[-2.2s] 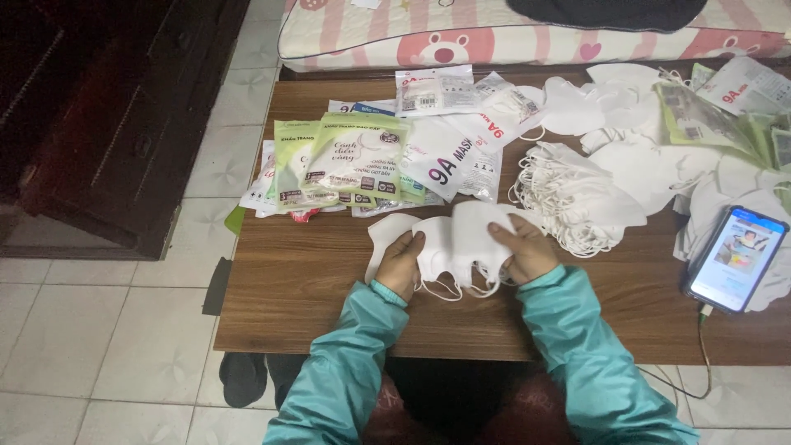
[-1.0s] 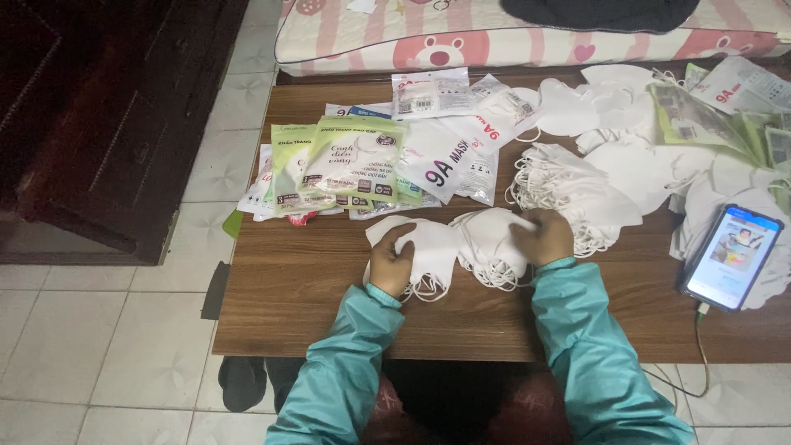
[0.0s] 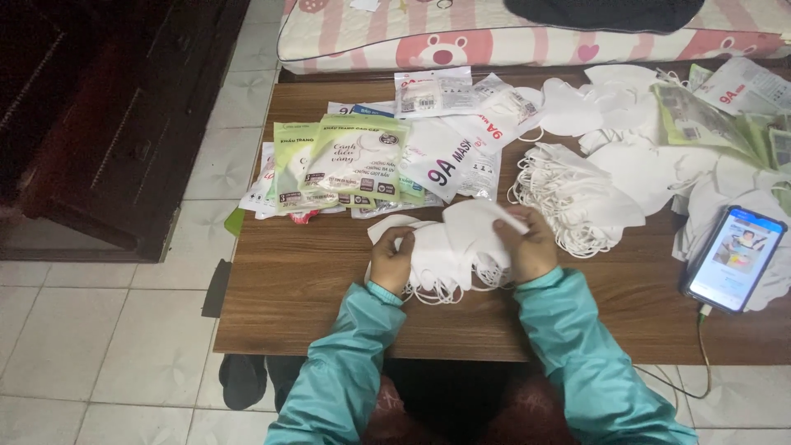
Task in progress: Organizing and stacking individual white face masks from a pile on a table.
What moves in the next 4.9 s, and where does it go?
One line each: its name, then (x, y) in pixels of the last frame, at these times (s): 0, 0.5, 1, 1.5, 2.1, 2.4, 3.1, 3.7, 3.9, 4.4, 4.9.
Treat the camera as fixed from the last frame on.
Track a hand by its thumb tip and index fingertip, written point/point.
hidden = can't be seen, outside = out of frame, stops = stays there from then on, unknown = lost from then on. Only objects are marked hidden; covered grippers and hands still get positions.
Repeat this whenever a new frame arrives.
white face mask: (476, 230) (446, 252) (430, 242) (426, 245) (420, 246) hidden hidden hidden hidden hidden hidden
white face mask: hidden hidden (491, 233) (487, 233) (494, 224) (439, 259) (431, 253) hidden hidden hidden hidden
white face mask: hidden hidden hidden hidden hidden hidden (487, 236) (441, 260) (432, 262) (419, 252) (424, 250)
left hand: (407, 235)/(412, 230) (425, 235)/(421, 224) (402, 236)/(405, 220) (403, 238)/(406, 222) (402, 236)/(407, 225) (425, 237)/(422, 233) (410, 240)/(408, 226) (426, 239)/(421, 237) (422, 244)/(418, 242) (396, 239)/(395, 235) (409, 236)/(414, 232)
right hand: (498, 221)/(507, 208) (456, 245)/(468, 218) (498, 237)/(523, 206) (502, 241)/(514, 225) (515, 224)/(517, 217) (463, 256)/(464, 247) (496, 244)/(494, 239) (457, 262)/(456, 254) (446, 267)/(441, 260) (491, 249)/(490, 243) (481, 251)/(478, 243)

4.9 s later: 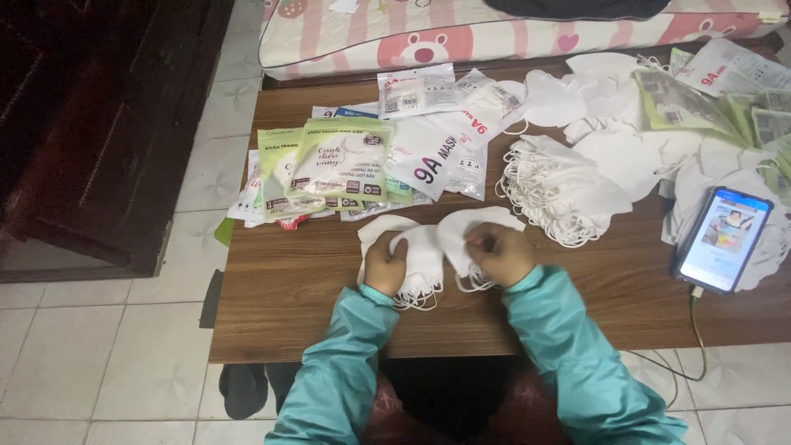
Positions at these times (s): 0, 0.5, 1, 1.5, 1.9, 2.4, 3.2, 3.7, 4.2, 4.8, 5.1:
stack of white face masks: (410, 260) (420, 263) (423, 266) (427, 269) (422, 270) (409, 267) stops
white face mask: (465, 239) (434, 250) (427, 252) hidden hidden hidden hidden hidden hidden hidden hidden
white face mask: hidden hidden (484, 242) (477, 239) (434, 249) (413, 250) (411, 253) hidden hidden hidden hidden
white face mask: hidden hidden hidden hidden hidden (484, 239) (483, 227) (424, 252) (407, 253) (409, 236) (420, 240)
white face mask: hidden hidden hidden hidden hidden hidden hidden hidden (478, 236) (492, 220) (478, 223)
left hand: (399, 239)/(405, 234) (412, 241)/(409, 228) (407, 245)/(404, 223) (419, 241)/(419, 233) (414, 248)/(412, 224) (386, 250)/(396, 237) (404, 244)/(402, 237) (401, 248)/(401, 245) (385, 246)/(384, 240) (377, 236)/(380, 231) (398, 237)/(400, 233)
right hand: (472, 250)/(468, 242) (448, 258)/(445, 249) (492, 254)/(490, 248) (495, 253)/(489, 240) (491, 246)/(486, 233) (490, 252)/(505, 211) (500, 224)/(512, 215) (480, 230)/(486, 216) (484, 245)/(501, 209) (511, 210)/(511, 204) (492, 220)/(490, 211)

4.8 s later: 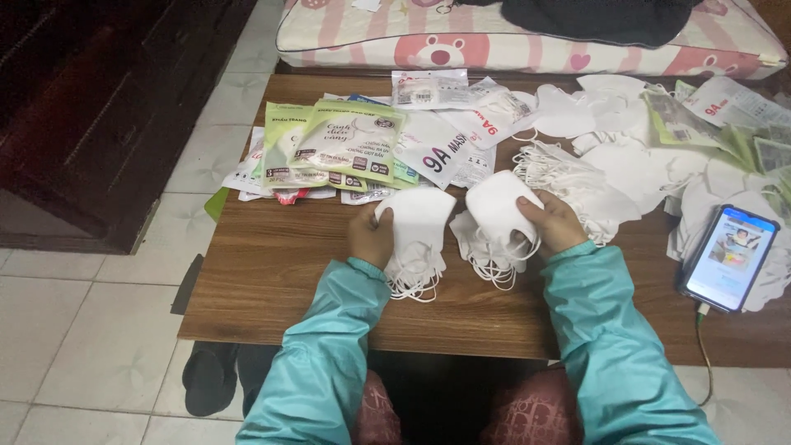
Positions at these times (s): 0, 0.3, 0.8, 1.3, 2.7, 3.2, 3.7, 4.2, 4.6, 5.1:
white face mask: (501, 209) (488, 209) (451, 224) (469, 216) (456, 223) (452, 223) (443, 226) (429, 214) (429, 217) (421, 219)
white face mask: hidden hidden hidden hidden hidden hidden hidden (488, 232) (488, 231) (494, 215)
left hand: (386, 213)/(389, 210) (407, 216)/(408, 214) (427, 221)/(431, 220) (422, 221)/(426, 220) (407, 205)/(417, 210) (400, 199)/(406, 201) (416, 216)/(406, 184) (401, 217)/(411, 204) stops
right hand: (522, 199)/(520, 196) (502, 205)/(500, 200) (466, 222)/(467, 213) (491, 204)/(495, 194) (479, 215)/(484, 210) (472, 214)/(481, 212) (466, 220)/(470, 220) (495, 236)/(512, 208) (496, 239)/(513, 219) (518, 214)/(522, 207)

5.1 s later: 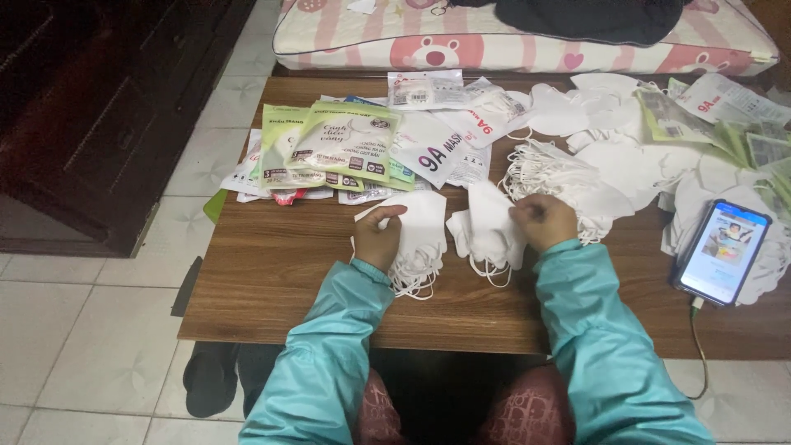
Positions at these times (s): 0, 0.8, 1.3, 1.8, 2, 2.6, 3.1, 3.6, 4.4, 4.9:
white face mask: (491, 215) (425, 227) (423, 231) (415, 232) (415, 232) hidden hidden hidden hidden hidden
white face mask: hidden (484, 229) (484, 229) (482, 232) (481, 231) (473, 227) (421, 230) (417, 235) (418, 221) hidden
white face mask: hidden hidden hidden hidden hidden hidden (474, 230) (477, 231) (488, 224) (452, 233)
left hand: (395, 221)/(405, 211) (409, 217)/(408, 219) (405, 221)/(396, 194) (403, 224)/(408, 213) (405, 223)/(410, 214) (424, 214)/(416, 215) (402, 217)/(402, 219) (396, 222)/(395, 226) (392, 208)/(399, 206) (421, 222)/(426, 220)
right hand: (515, 214)/(518, 207) (489, 239)/(497, 220) (499, 242)/(504, 232) (511, 229)/(507, 221) (501, 246)/(500, 231) (489, 233)/(484, 218) (485, 239)/(486, 224) (497, 238)/(494, 231) (507, 219)/(513, 207) (473, 224)/(476, 220)

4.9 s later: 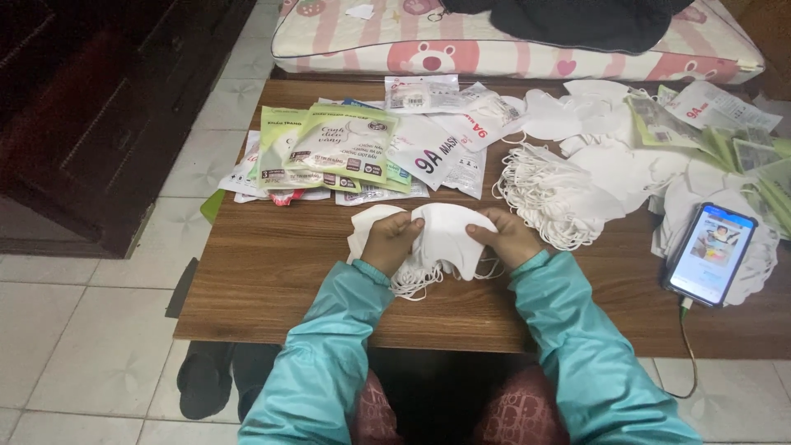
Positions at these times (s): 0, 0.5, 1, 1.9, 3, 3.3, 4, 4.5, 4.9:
stack of white face masks: (405, 253) (411, 251) (409, 249) (409, 255) (408, 253) (411, 254) (408, 240) (469, 232) (484, 231)
white face mask: (449, 236) (423, 223) (415, 228) hidden hidden hidden hidden hidden hidden
white face mask: hidden (476, 233) (475, 229) (442, 237) (449, 225) (422, 232) (377, 185) (416, 231) (422, 240)
left hand: (419, 224)/(423, 222) (396, 214)/(401, 213) (395, 221)/(384, 195) (417, 221)/(416, 225) (401, 219)/(410, 207) (398, 211)/(397, 209) (342, 181)/(349, 175) (392, 210)/(385, 181) (401, 222)/(407, 198)
right hand: (470, 227)/(473, 223) (491, 233)/(494, 219) (496, 235)/(500, 225) (461, 232)/(469, 213) (485, 221)/(486, 211) (465, 219)/(463, 214) (391, 278)/(389, 252) (481, 222)/(481, 212) (490, 228)/(510, 201)

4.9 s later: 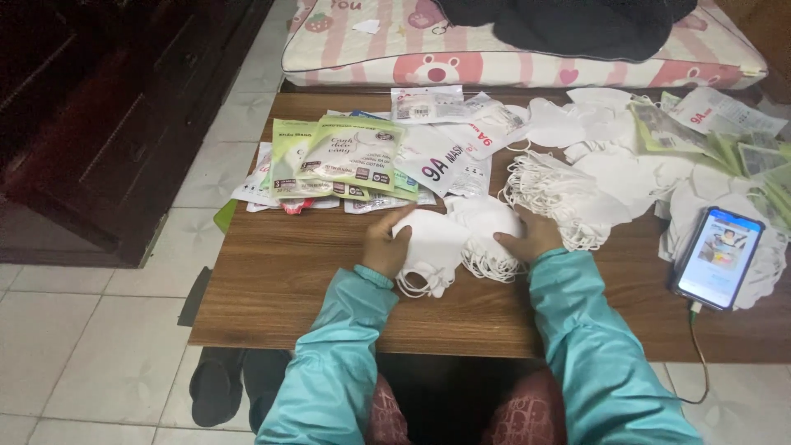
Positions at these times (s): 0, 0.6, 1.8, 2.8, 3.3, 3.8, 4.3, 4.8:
white face mask: (488, 222) (491, 224) (478, 228) (434, 250) (425, 250) hidden hidden hidden
white face mask: hidden hidden hidden (484, 222) (497, 216) (439, 255) (425, 253) (419, 245)
left hand: (407, 228)/(413, 204) (408, 233)/(417, 221) (428, 218)/(422, 218) (411, 231)/(419, 220) (402, 230)/(411, 221) (427, 233)/(421, 227) (400, 236)/(399, 230) (395, 224)/(394, 222)
right hand: (496, 233)/(516, 206) (517, 230)/(526, 221) (486, 227)/(494, 213) (502, 239)/(503, 230) (513, 220)/(513, 211) (454, 255)/(453, 245) (489, 243)/(491, 229) (505, 231)/(505, 225)

